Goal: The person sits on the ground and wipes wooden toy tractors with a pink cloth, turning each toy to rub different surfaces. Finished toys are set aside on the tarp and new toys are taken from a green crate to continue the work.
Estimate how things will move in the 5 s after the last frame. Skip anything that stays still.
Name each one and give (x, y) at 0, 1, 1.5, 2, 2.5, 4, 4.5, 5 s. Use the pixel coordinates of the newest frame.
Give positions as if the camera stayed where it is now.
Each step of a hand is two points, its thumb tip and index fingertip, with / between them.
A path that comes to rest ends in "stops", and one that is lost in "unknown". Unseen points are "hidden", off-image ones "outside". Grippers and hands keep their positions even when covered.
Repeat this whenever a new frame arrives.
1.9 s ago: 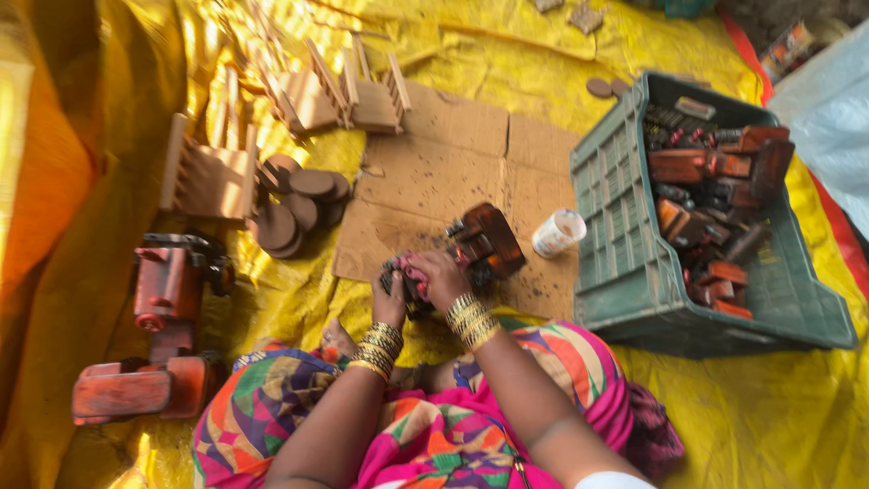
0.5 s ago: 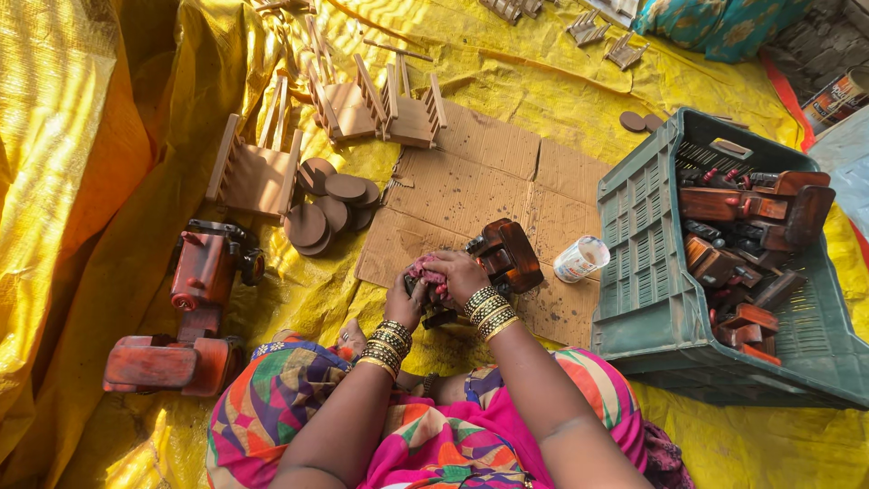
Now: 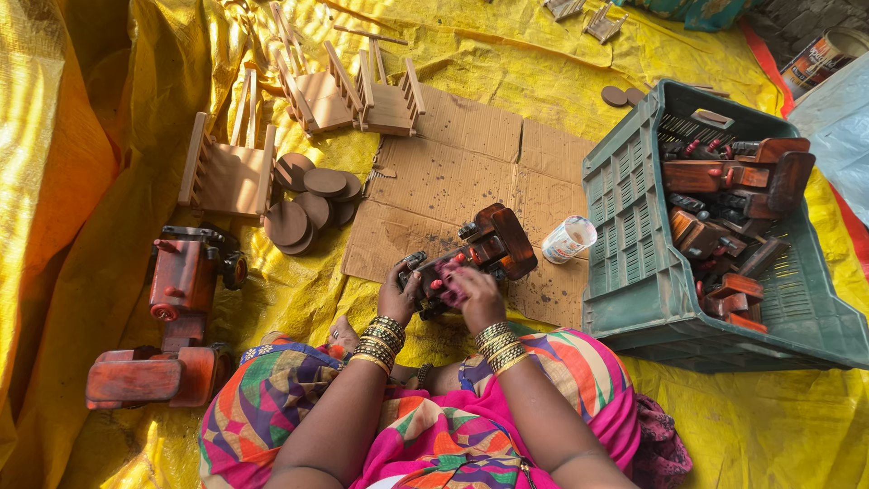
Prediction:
dark brown wooden toy tractor: (468, 261) (459, 260) (460, 260) (462, 260) (452, 254) (461, 254) (458, 262) (467, 267)
pink cloth: (452, 283) (458, 279) (461, 282) (468, 272) (451, 267) (439, 274) (461, 279) (445, 256)
left hand: (420, 272)/(410, 260) (404, 271)/(390, 264) (408, 270)/(397, 269) (413, 272)/(403, 277) (396, 267)/(407, 279) (392, 266)/(397, 278) (393, 263)/(396, 274) (410, 268)/(398, 273)
right hand: (469, 292)/(454, 273) (462, 295)/(458, 273) (465, 287)/(469, 273) (468, 284)/(470, 276) (456, 290)/(456, 276) (448, 293)/(442, 276) (459, 279)/(460, 276) (450, 281)/(445, 261)

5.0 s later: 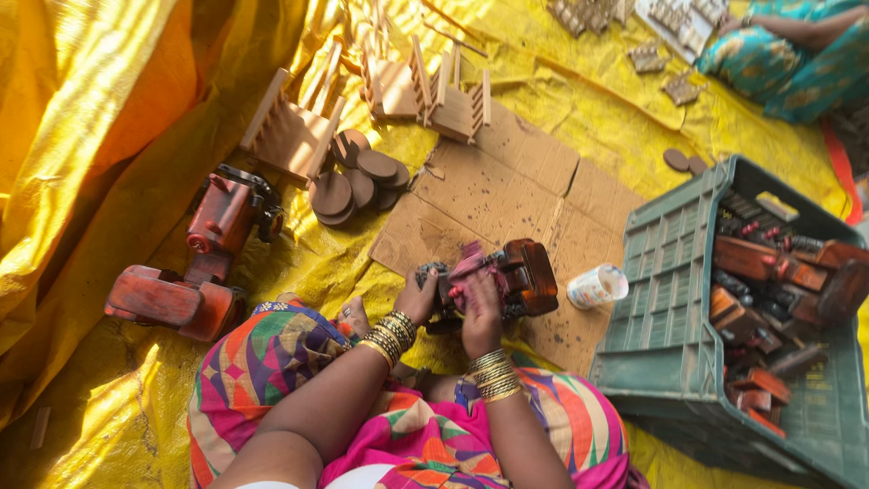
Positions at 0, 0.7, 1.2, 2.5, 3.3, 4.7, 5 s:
pink cloth: (474, 268) (464, 264) (458, 262) (399, 407) (488, 285) (445, 295) (446, 287)
left hand: (435, 270)/(420, 272) (436, 274)/(418, 270) (436, 269)/(418, 270) (436, 273)/(425, 275) (434, 273)/(422, 277) (423, 271)/(402, 258) (463, 297)/(429, 252)
right hand: (471, 293)/(472, 272) (468, 288)/(454, 274) (462, 279)/(449, 273) (489, 403)/(468, 407) (499, 302)/(500, 286) (442, 308)/(448, 292) (439, 305)/(453, 289)

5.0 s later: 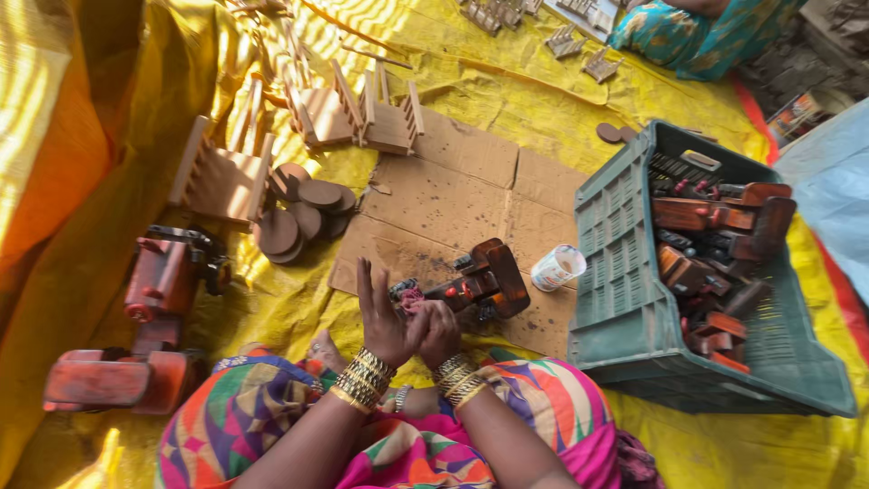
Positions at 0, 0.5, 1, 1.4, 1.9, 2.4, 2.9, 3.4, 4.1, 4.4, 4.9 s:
pink cloth: (411, 300) (416, 310) (417, 310) (417, 312) (416, 314) (412, 307) (426, 284) (427, 286) (418, 288) stops
left hand: (426, 307)/(382, 270) (385, 283)/(368, 283) (379, 276)/(356, 267) (388, 282)/(388, 273) (370, 280)/(365, 271) (384, 291)/(398, 304) (398, 287)/(404, 298) (401, 291)/(402, 298) (396, 290)/(400, 298) stops
right hand: (408, 319)/(418, 301) (412, 321)/(420, 303) (412, 321)/(419, 303) (411, 322)/(418, 304) (411, 324)/(417, 305) (412, 321)/(417, 302) (409, 302)/(413, 285) (421, 295)/(417, 287) (422, 309)/(414, 305) (419, 302)/(411, 302) (421, 302)/(420, 290)

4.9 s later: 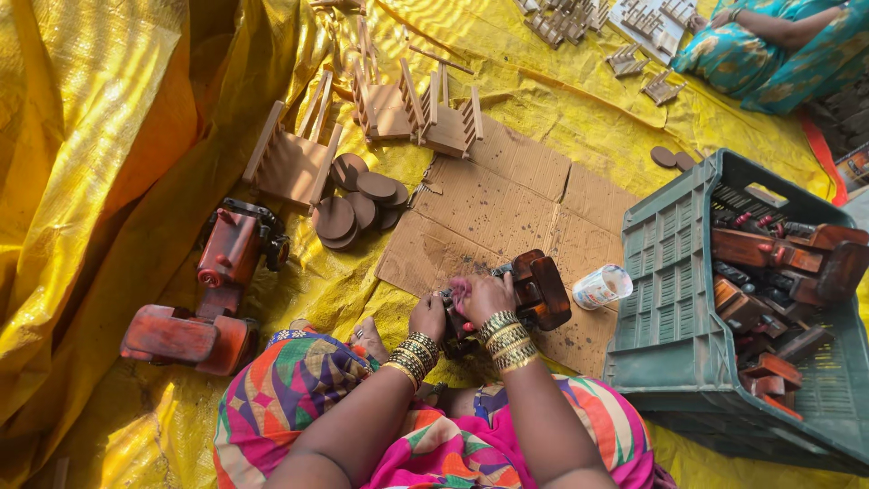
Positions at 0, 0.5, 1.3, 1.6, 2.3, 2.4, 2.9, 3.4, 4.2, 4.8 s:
dark brown wooden toy tractor: (506, 299) (506, 301) (503, 302) (503, 301) (500, 301) (505, 301) (498, 301) (497, 301) (485, 301) (458, 310)
pink cloth: (460, 289) (458, 287) (440, 289) (444, 288) (440, 288) (446, 289) (443, 286) (433, 286) (532, 297) (589, 318)
left hand: (436, 288)/(438, 297) (434, 288)/(435, 296) (430, 288)/(426, 288) (429, 289)/(425, 288) (428, 288)/(425, 286) (431, 289)/(427, 286) (425, 291)/(422, 285) (422, 290)/(419, 286) (421, 276)/(414, 277) (391, 298)/(377, 305)
right hand: (462, 303)/(463, 292) (450, 299)/(454, 289) (448, 293)/(453, 286) (449, 294)/(451, 286) (447, 297)/(448, 288) (453, 301)/(453, 290) (435, 291)/(441, 284) (424, 288)/(429, 283) (554, 281)/(545, 274) (619, 317)/(618, 299)

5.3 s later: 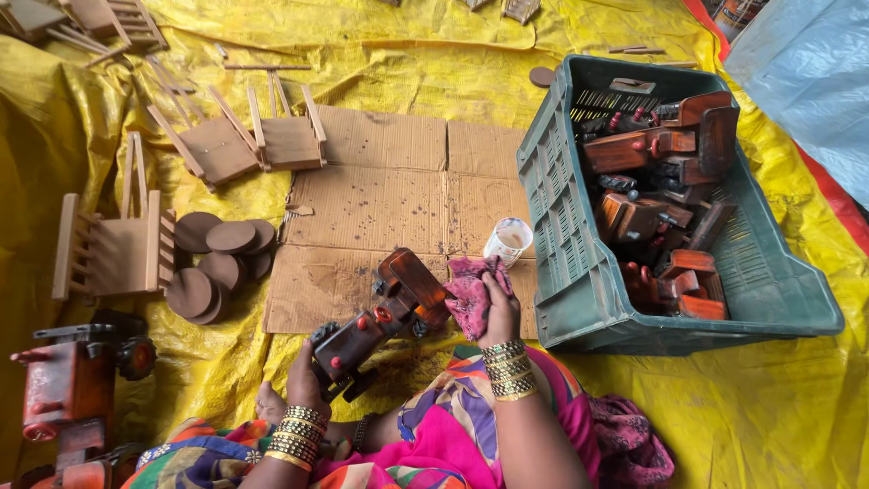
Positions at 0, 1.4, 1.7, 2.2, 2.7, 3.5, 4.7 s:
dark brown wooden toy tractor: (379, 321) (390, 318) (393, 322) (399, 322) (396, 331) stops
pink cloth: (472, 292) (468, 288) (467, 295) (473, 304) (472, 300) (472, 283) (452, 292)
left hand: (306, 341)/(324, 337) (303, 318)/(310, 315) (314, 321)/(318, 320) (332, 322)/(331, 322) (324, 336)/(307, 325) (342, 340)/(310, 312) (338, 323)/(317, 316)
right hand: (488, 275)/(484, 263) (462, 277)/(458, 274) (460, 273)/(459, 278) (465, 274)/(464, 275) (479, 272)/(467, 273) (481, 267)/(481, 264) (440, 297)/(451, 297)

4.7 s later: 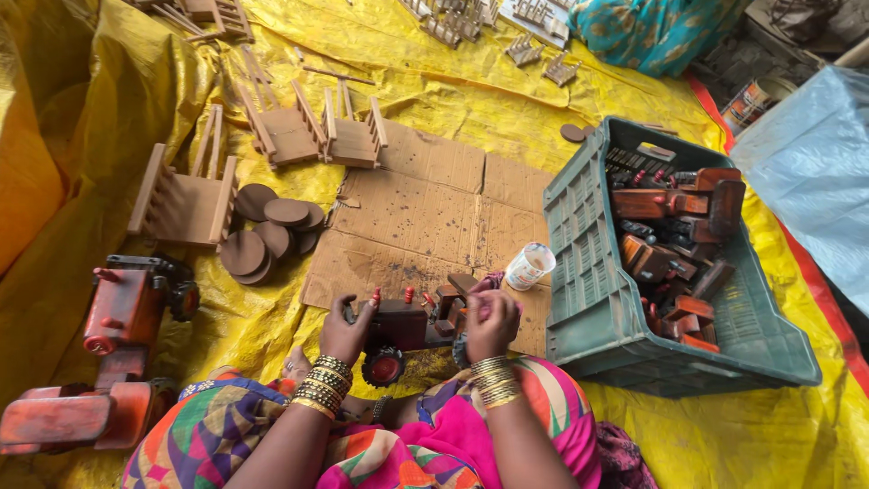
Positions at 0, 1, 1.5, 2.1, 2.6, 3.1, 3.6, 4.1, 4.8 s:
pink cloth: (485, 293) (479, 303) (497, 304) (476, 319) (482, 321) (481, 319) (481, 307) (482, 296) (473, 299)
left hand: (375, 303)/(352, 296) (370, 306)/(350, 301) (379, 306)/(356, 297) (364, 301)/(342, 291) (356, 299)/(344, 287) (351, 287)/(335, 270) (358, 295)/(347, 301) (349, 291)/(345, 294) (342, 287)/(341, 290)
right hand: (474, 296)/(484, 298) (489, 295)/(478, 303) (521, 282)/(501, 297) (483, 301)/(469, 307) (483, 299)/(470, 296) (488, 287)/(483, 276) (480, 308)/(480, 299) (489, 290)/(483, 283) (495, 290)/(481, 291)

